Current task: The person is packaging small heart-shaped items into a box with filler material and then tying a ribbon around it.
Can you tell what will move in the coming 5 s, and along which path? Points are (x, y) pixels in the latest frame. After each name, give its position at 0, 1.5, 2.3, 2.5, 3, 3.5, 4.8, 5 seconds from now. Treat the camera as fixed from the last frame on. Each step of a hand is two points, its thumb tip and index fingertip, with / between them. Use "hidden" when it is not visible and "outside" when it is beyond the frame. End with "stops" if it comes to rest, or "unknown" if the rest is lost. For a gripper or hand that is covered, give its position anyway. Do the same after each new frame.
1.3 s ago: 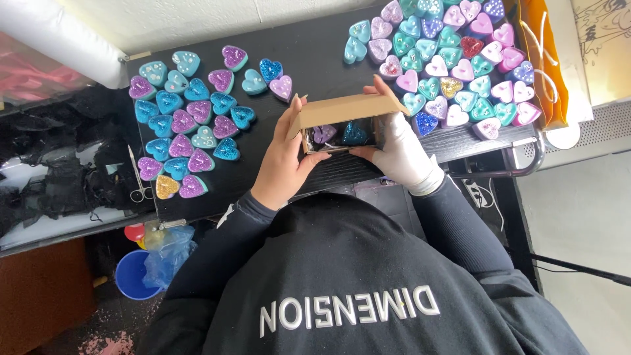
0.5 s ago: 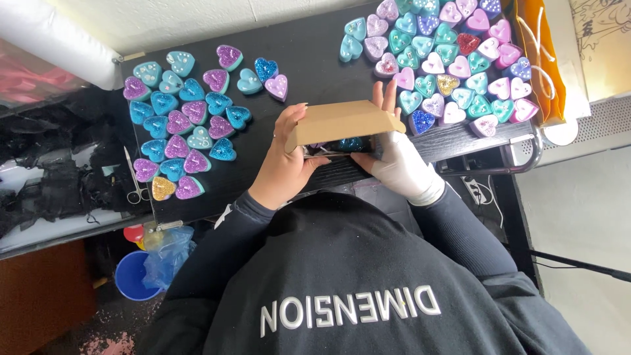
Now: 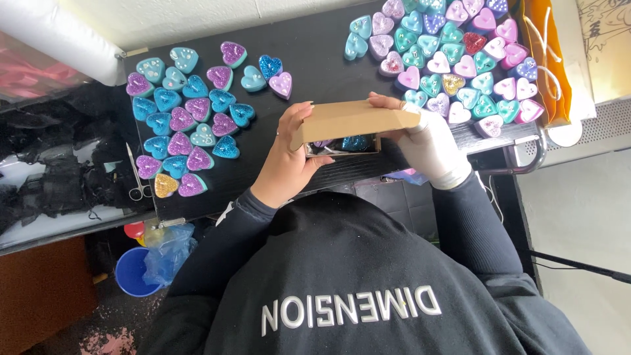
small brown cardboard box: (347, 128) (347, 132) (351, 139) (349, 143) (349, 141) (351, 138) stops
left hand: (331, 160)/(312, 108) (339, 173)/(305, 100) (340, 172)/(312, 108) (334, 163)/(312, 109) (336, 177)/(320, 132) (332, 158)/(320, 126) (330, 151)/(316, 110) (331, 152)/(315, 111)
right hand: (383, 131)/(371, 100) (387, 122)/(381, 96) (386, 138)/(382, 105) (382, 152)/(369, 118) (359, 170)/(367, 125) (402, 159)/(379, 99) (406, 116)/(378, 108) (403, 116)/(376, 109)

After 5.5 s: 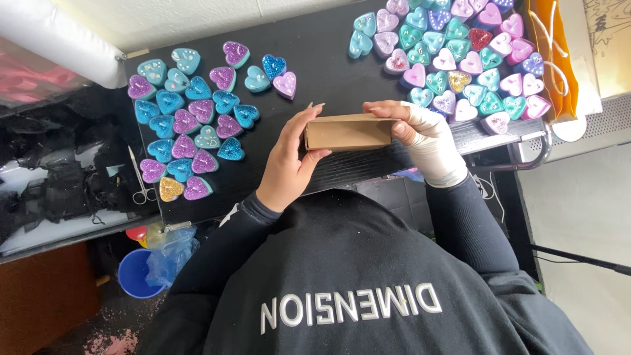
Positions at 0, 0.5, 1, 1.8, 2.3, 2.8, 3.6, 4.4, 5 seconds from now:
small brown cardboard box: (350, 132) (354, 133) (355, 138) (353, 139) (354, 140) (354, 142) (348, 148) (329, 129) (329, 132)
left hand: (329, 151)/(312, 107) (335, 153)/(304, 105) (319, 154)/(317, 120) (316, 139)/(319, 123) (326, 162)/(333, 145) (335, 173)/(330, 157) (321, 166)/(319, 147) (323, 158)/(296, 108) (318, 150)/(304, 115)
right hand: (393, 126)/(375, 113) (399, 118)/(377, 112) (401, 113)/(376, 112) (394, 107)/(371, 107) (402, 119)/(380, 117) (374, 160)/(376, 135) (368, 173)/(373, 139) (352, 173)/(341, 124) (344, 167)/(347, 102)

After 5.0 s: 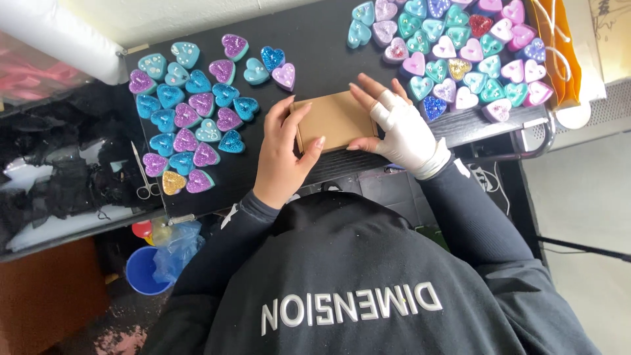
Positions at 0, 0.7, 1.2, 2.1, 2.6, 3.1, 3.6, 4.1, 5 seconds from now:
pink sheer ribbon: hidden hidden hidden (446, 150) (434, 173) (400, 185) (447, 170) (403, 196) (405, 161)
left hand: (323, 140)/(308, 104) (332, 157)/(316, 114) (333, 148)/(316, 118) (320, 142)/(311, 126) (411, 155)/(412, 171) (386, 123)/(385, 124) (379, 156)/(382, 162) (393, 197)/(390, 190) (290, 204)/(285, 222)
right hand: (350, 157)/(352, 90) (391, 175)/(395, 172) (414, 141)/(419, 139) (460, 149)/(461, 148) (442, 167)/(440, 167) (428, 210)/(425, 216) (522, 178)/(513, 180) (412, 197)/(422, 193) (521, 113)/(527, 107)

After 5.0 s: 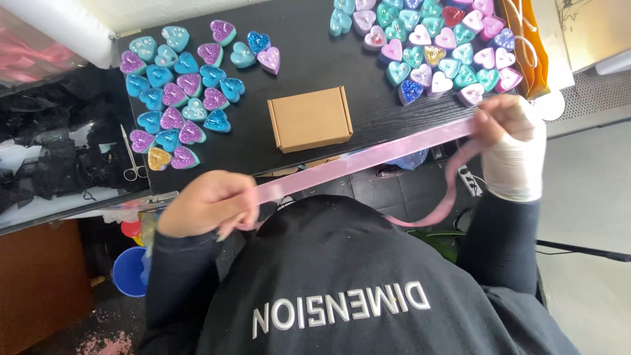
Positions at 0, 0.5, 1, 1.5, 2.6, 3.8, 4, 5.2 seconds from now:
small brown cardboard box: (310, 119) (310, 119) (310, 119) (310, 119) (341, 79) (377, 77) (347, 105) (304, 106)
pink sheer ribbon: (365, 159) (308, 120) (345, 81) (322, 106) (332, 132) (330, 49) (348, 42) (349, 36)
left hand: (251, 199)/(249, 218) (182, 173)/(195, 176) (194, 161)/(206, 139) (242, 178)/(256, 169) (292, 181)/(310, 177) (335, 113)/(339, 110) (330, 119)/(320, 98) (288, 133)/(270, 104)
right hand: (476, 115)/(482, 109) (416, 103)/(417, 84) (493, 11)/(505, 9) (461, 48)/(469, 14) (342, 121)/(348, 38) (365, 83)/(389, 11) (336, 122)/(349, 48) (288, 123)/(308, 52)

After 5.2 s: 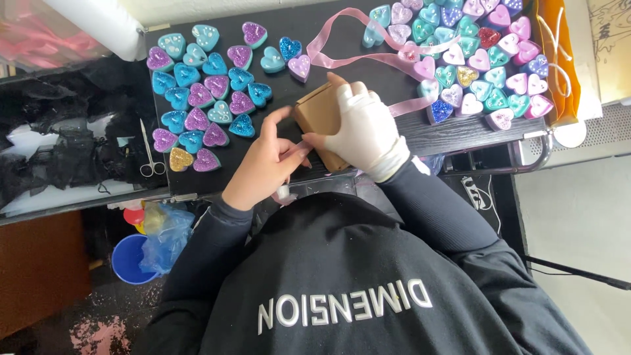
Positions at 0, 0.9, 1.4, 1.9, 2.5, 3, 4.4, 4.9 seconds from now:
small brown cardboard box: (328, 126) (317, 133) stops
pink sheer ribbon: (380, 59) (382, 72) (382, 88) (386, 87) (395, 99) (398, 108) (385, 101) (384, 92)
left hand: (307, 149)/(290, 117) (340, 153)/(355, 136) (342, 127)/(369, 90) (341, 128)/(348, 64) (357, 133)/(372, 97) (362, 139)/(372, 110) (345, 135)/(363, 128) (354, 133)/(366, 103)
right hand: (308, 140)/(336, 71) (345, 146)/(361, 145) (349, 156)/(371, 124) (409, 104)/(394, 115) (435, 100)/(438, 114) (442, 110)/(446, 121) (427, 85)/(429, 75) (411, 66)/(421, 61)

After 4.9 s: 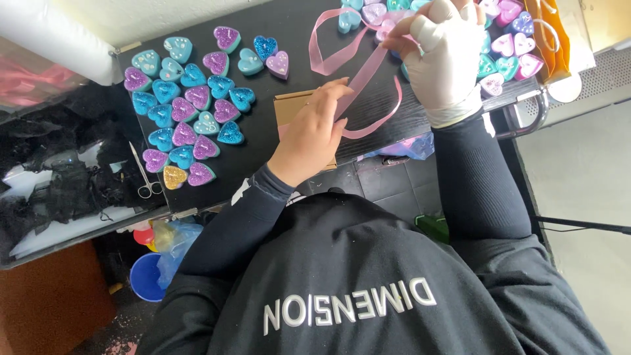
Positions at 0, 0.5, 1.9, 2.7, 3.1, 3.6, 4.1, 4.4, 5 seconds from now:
small brown cardboard box: (304, 131) (304, 131) (319, 137) (324, 121) (330, 118) (335, 118) (338, 121) (333, 124) (332, 125)
pink sheer ribbon: (365, 77) (361, 69) (350, 77) (310, 141) (303, 154) (329, 126) (330, 118) (329, 116) (334, 113)
left hand: (341, 124)/(348, 92) (337, 125)/(354, 97) (333, 109)/(339, 93) (278, 189)/(282, 180) (271, 195)/(269, 179) (340, 154)/(332, 131) (312, 121)/(320, 95) (314, 132)/(319, 101) (326, 150)/(322, 121)
right hand: (389, 44)/(399, 38) (372, 72)/(394, 56) (356, 125)/(355, 113) (342, 139)/(332, 104) (352, 139)/(345, 111) (352, 140)/(351, 110) (352, 145)/(365, 111) (351, 134)/(363, 117) (342, 90)/(355, 84)

